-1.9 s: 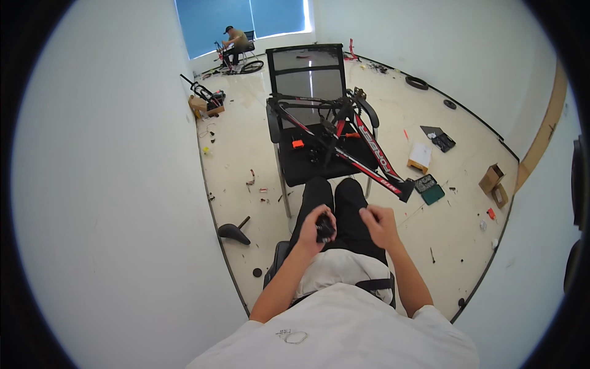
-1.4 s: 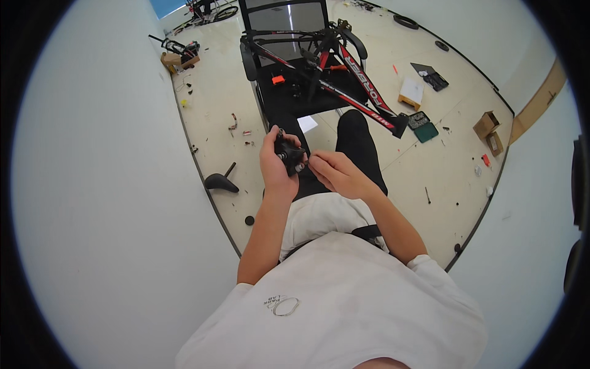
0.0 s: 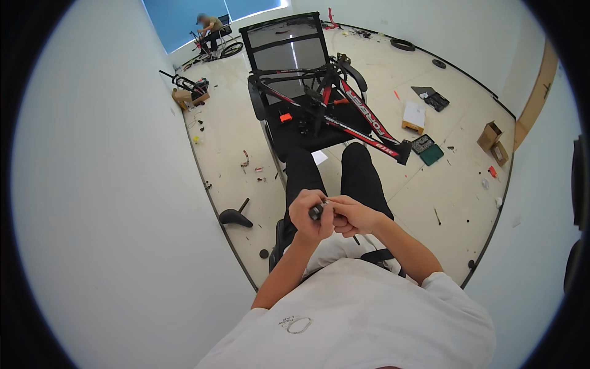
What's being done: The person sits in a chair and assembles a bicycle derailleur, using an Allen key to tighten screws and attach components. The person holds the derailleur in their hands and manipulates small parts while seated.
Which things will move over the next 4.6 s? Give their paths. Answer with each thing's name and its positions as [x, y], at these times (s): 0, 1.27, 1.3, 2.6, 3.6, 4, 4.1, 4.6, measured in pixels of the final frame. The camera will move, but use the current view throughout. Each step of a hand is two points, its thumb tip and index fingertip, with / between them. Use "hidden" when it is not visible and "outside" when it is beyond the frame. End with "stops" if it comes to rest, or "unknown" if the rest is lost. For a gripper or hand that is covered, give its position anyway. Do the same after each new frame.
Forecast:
black bicycle brake caliper: [317, 211] [351, 215] [351, 213] [344, 184] [340, 198] [326, 188] [329, 189] [352, 207]
dark L-shaped Allen key: [354, 236] [363, 237] [363, 235] [360, 170] [370, 213] [356, 185] [357, 185] [375, 195]
left hand: [326, 203]/[318, 200] [356, 219]/[350, 196] [357, 218]/[350, 190] [352, 186]/[350, 175] [347, 205]/[348, 184] [338, 190]/[338, 179] [343, 188]/[342, 183] [366, 217]/[361, 212]
right hand: [326, 202]/[328, 214] [342, 190]/[341, 208] [344, 187]/[342, 204] [353, 170]/[349, 172] [353, 182]/[340, 182] [361, 189]/[346, 192] [365, 188]/[353, 194] [379, 159]/[374, 158]

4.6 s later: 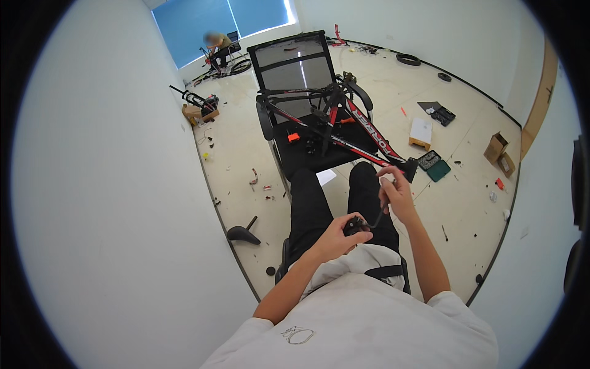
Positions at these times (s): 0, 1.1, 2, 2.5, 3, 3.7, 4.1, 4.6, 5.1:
black bicycle brake caliper: [356, 227] [340, 232] [339, 232] [334, 229] [335, 230] [316, 221] [322, 221] [324, 222] [325, 226]
dark L-shaped Allen key: [379, 215] [357, 212] [356, 212] [344, 213] [343, 214] [328, 219] [340, 219] stops
left hand: [369, 237]/[364, 231] [350, 223]/[350, 223] [340, 208]/[352, 221] [337, 208]/[341, 218] [334, 209]/[339, 219] [327, 202]/[327, 213] [323, 199]/[328, 211] [321, 197]/[329, 208] [326, 202]/[328, 215]
right hand: [382, 179]/[377, 178] [356, 216]/[368, 206] [351, 216]/[368, 212] [339, 218]/[353, 218] [342, 216]/[356, 218] [330, 225]/[334, 239] [331, 224]/[340, 229] [336, 225]/[340, 226] [329, 223]/[335, 227]

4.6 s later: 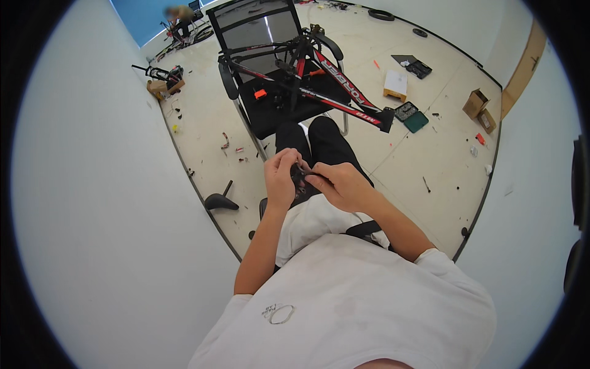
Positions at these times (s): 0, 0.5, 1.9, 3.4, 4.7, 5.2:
black bicycle brake caliper: [298, 177] [299, 181] [286, 169] [287, 179] [285, 174] [277, 187]
dark L-shaped Allen key: [313, 174] [313, 175] [304, 175] [298, 174] [304, 175] [285, 183]
left hand: [292, 150]/[302, 161] [297, 155]/[301, 169] [275, 147]/[277, 152] [278, 156]/[274, 169] [277, 155]/[277, 166] [265, 167]/[266, 174]
right hand: [311, 179]/[316, 180] [303, 177]/[310, 182] [307, 172]/[316, 185] [299, 180]/[309, 181] [306, 177]/[315, 191] [285, 182]/[299, 195]

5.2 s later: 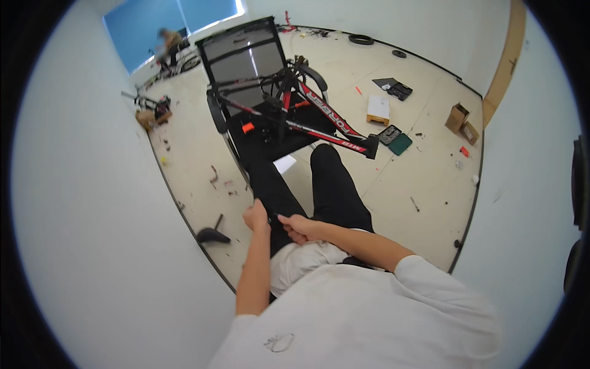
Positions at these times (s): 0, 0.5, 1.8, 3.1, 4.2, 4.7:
black bicycle brake caliper: [269, 220] [269, 220] [309, 223] [313, 233] [310, 224] [313, 229]
dark L-shaped Allen key: [277, 216] [274, 220] [326, 228] [342, 229] hidden [328, 217]
left hand: [256, 201]/[257, 207] [254, 203]/[259, 209] [305, 211]/[313, 207] [316, 222]/[317, 214] [304, 209]/[312, 206] [312, 213]/[316, 215]
right hand: [277, 215]/[292, 227] [275, 219]/[291, 231] [315, 189]/[328, 204] [309, 210]/[325, 220] [313, 203]/[321, 216] [327, 215]/[336, 221]

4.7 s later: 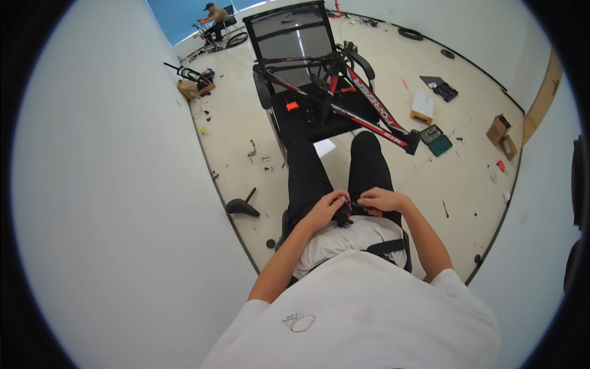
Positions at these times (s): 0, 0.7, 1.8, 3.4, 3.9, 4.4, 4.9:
black bicycle brake caliper: [343, 214] [363, 213] [374, 203] [349, 188] [352, 194] [349, 195] [344, 192]
dark L-shaped Allen key: [360, 205] [375, 200] hidden [355, 191] [360, 209] [349, 210] [350, 138]
left hand: [344, 198]/[348, 201] [367, 212]/[366, 207] [383, 205]/[372, 195] [343, 163]/[362, 176] [344, 165]/[373, 177] [349, 166]/[362, 187] [339, 166]/[353, 180]
right hand: [358, 202]/[366, 210] [373, 173]/[369, 180] [367, 159]/[371, 169] [364, 183]/[359, 169] [365, 179]/[361, 172] [365, 194]/[363, 184] [361, 163]/[364, 134]

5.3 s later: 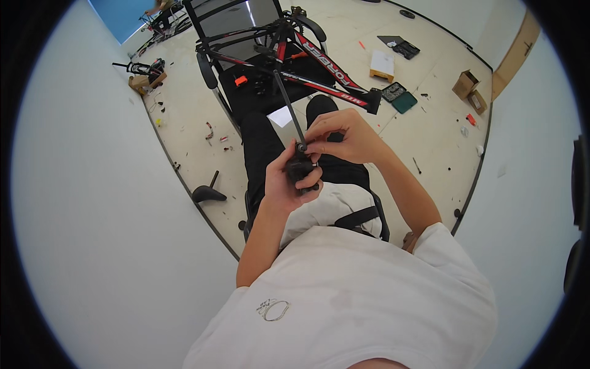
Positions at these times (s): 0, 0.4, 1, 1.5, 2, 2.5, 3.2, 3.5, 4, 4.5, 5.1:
black bicycle brake caliper: [301, 171] [303, 173] [304, 177] [287, 169] [295, 158] [283, 153] [278, 137] [294, 137] [291, 133] [285, 128] [282, 134]
dark L-shaped Allen key: [289, 109] [283, 115] [290, 120] [300, 127] [322, 139] [298, 138] [293, 104] [301, 103] [302, 177] [306, 168] [303, 183]
left hand: [289, 139]/[306, 153] [290, 140]/[311, 159] [298, 141]/[322, 156] [281, 139]/[294, 157] [316, 151]/[308, 155] [303, 143]/[293, 151] [262, 111]/[280, 117] [281, 107]/[298, 112] [275, 130]/[285, 109] [289, 141]/[277, 104] [283, 148]/[272, 109]
right hand: [312, 148]/[305, 142] [310, 151]/[304, 145] [311, 135]/[284, 111] [307, 129]/[322, 109] [320, 137]/[327, 124] [299, 138]/[306, 141] [299, 110]/[298, 117] [301, 100]/[302, 114] [297, 186]/[298, 183] [309, 153]/[309, 152] [317, 192]/[310, 184]

